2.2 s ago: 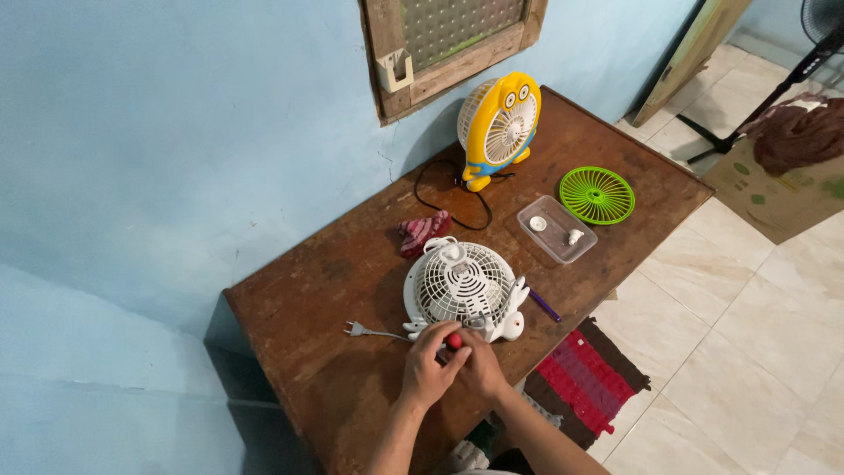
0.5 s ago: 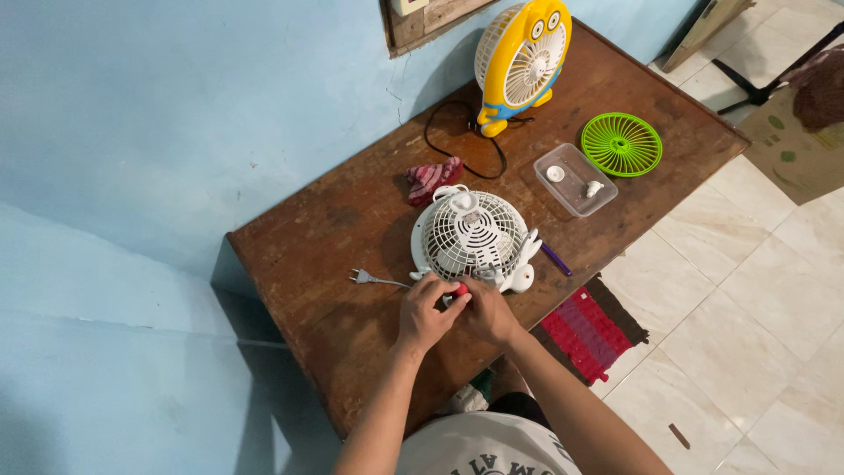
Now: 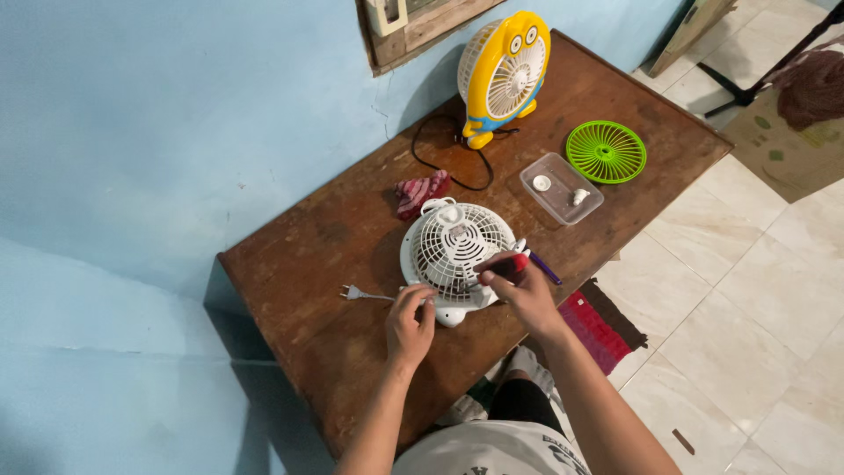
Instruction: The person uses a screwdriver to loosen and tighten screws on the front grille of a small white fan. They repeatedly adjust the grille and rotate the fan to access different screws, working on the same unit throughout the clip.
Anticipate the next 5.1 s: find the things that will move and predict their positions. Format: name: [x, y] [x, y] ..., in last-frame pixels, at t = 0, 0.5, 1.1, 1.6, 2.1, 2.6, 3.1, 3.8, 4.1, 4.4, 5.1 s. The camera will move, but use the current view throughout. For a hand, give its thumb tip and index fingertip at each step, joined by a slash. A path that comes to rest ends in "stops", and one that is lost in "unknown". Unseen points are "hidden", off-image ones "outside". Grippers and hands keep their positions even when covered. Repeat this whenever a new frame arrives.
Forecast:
small white fan: [460, 259] [477, 247] [468, 244] [443, 249] [420, 253] [412, 251] [412, 251] [412, 251] [411, 256] [416, 261] [422, 261]
red and black screwdriver: [501, 270] [573, 246] [516, 265] [500, 269] [523, 256] [472, 270] [456, 286] [458, 280] [453, 280] [454, 278] [460, 280]
left hand: [429, 299]/[431, 291] [506, 286]/[499, 258] [461, 282]/[471, 260] [416, 292]/[441, 261] [409, 291]/[418, 274] [427, 287]/[434, 279] [452, 285]/[458, 270] [456, 281]/[453, 270] [443, 311]/[450, 312] [449, 315]/[458, 316] [455, 314]/[457, 316]
right hand: [487, 275]/[485, 266] [566, 257]/[561, 232] [524, 265]/[511, 254] [509, 269]/[494, 259] [506, 259]/[513, 253] [461, 287]/[471, 264] [458, 302]/[456, 281] [456, 291]/[460, 272] [456, 292]/[450, 273] [448, 280]/[455, 270] [466, 297]/[460, 279]

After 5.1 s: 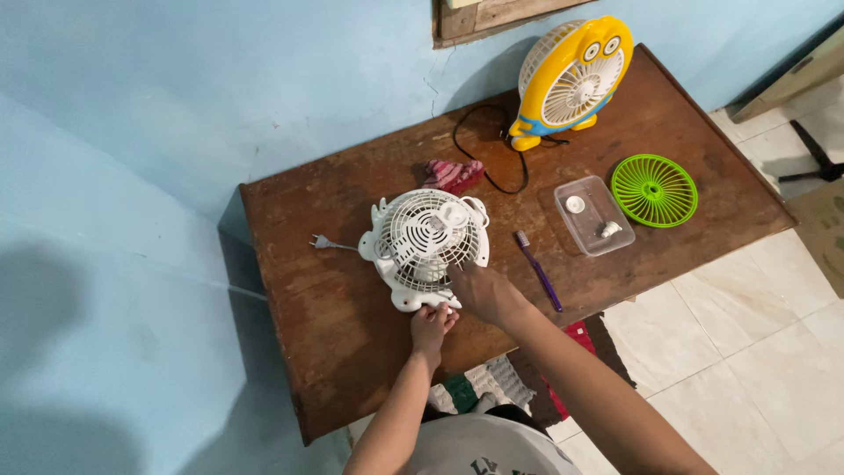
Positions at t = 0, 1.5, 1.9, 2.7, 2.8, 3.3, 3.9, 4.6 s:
small white fan: [427, 245] [426, 246] [426, 246] [409, 250] stops
red and black screwdriver: [456, 277] [451, 280] [453, 287] [443, 288] [442, 286] [433, 285] [442, 293] [442, 297]
left hand: [445, 305]/[446, 307] [442, 306]/[445, 307] [441, 302]/[445, 306] [429, 311]/[435, 314] [424, 315]/[429, 318] [433, 299]/[443, 271] [438, 311]/[457, 282] [440, 311]/[451, 277]
right hand: [457, 294]/[456, 276] [448, 302]/[447, 283] [460, 303]/[456, 285] [437, 292]/[447, 289] [441, 293]/[443, 283] [445, 309]/[426, 287] [450, 310]/[441, 302] [443, 310]/[440, 288]

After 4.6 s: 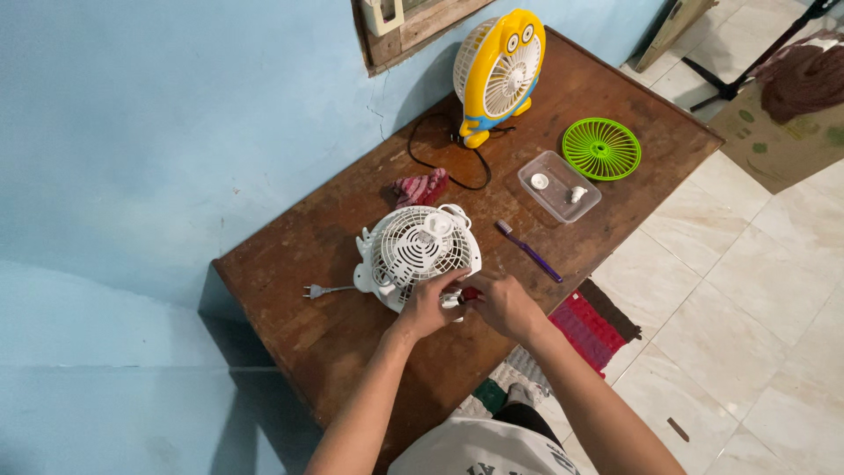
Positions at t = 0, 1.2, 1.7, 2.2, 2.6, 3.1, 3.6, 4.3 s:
left hand: [467, 308]/[467, 273] [470, 295]/[463, 286] [475, 304]/[474, 289] [475, 307]/[477, 296] [474, 303]/[472, 286] [474, 299]/[462, 289] [479, 300]/[469, 290] [476, 296]/[455, 292]
right hand: [471, 306]/[461, 286] [455, 306]/[457, 283] [465, 311]/[459, 294] [464, 320]/[461, 306] [462, 307]/[463, 293] stops

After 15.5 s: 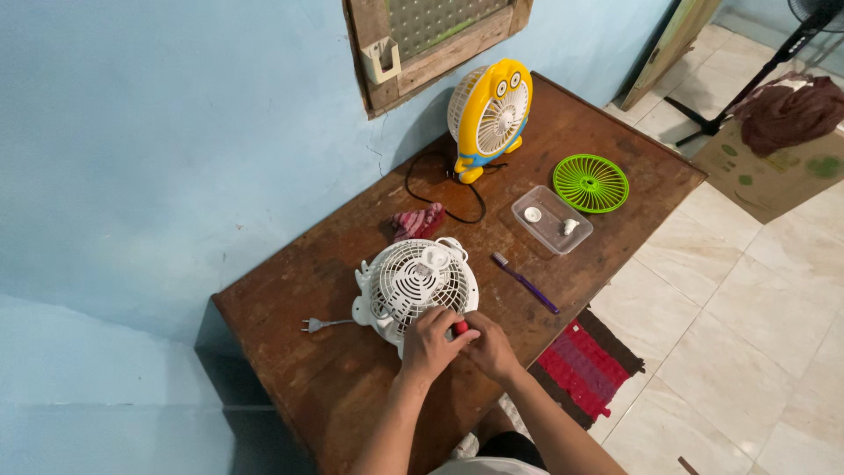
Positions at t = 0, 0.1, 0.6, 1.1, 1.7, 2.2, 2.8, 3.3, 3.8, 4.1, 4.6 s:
red and black screwdriver: [459, 329] [461, 330] [464, 331] [464, 335] [456, 329] [506, 280] [531, 247] [505, 265] [479, 285] [470, 284] [485, 283]
left hand: [476, 334]/[457, 323] [478, 338]/[456, 327] [475, 337]/[460, 328] [479, 340]/[472, 324] [477, 332]/[454, 326] [468, 305]/[462, 285] [479, 312]/[469, 267] [463, 309]/[455, 280] [456, 290]/[456, 276] [450, 279]/[458, 271] [481, 290]/[487, 277]
right hand: [458, 345]/[462, 326] [460, 344]/[460, 329] [462, 343]/[465, 326] [463, 345]/[462, 329] [458, 342]/[458, 325] [503, 295]/[496, 287] [524, 257]/[526, 243] [502, 276]/[500, 260] [471, 295]/[477, 276] [465, 288]/[482, 282] [487, 299]/[482, 285]

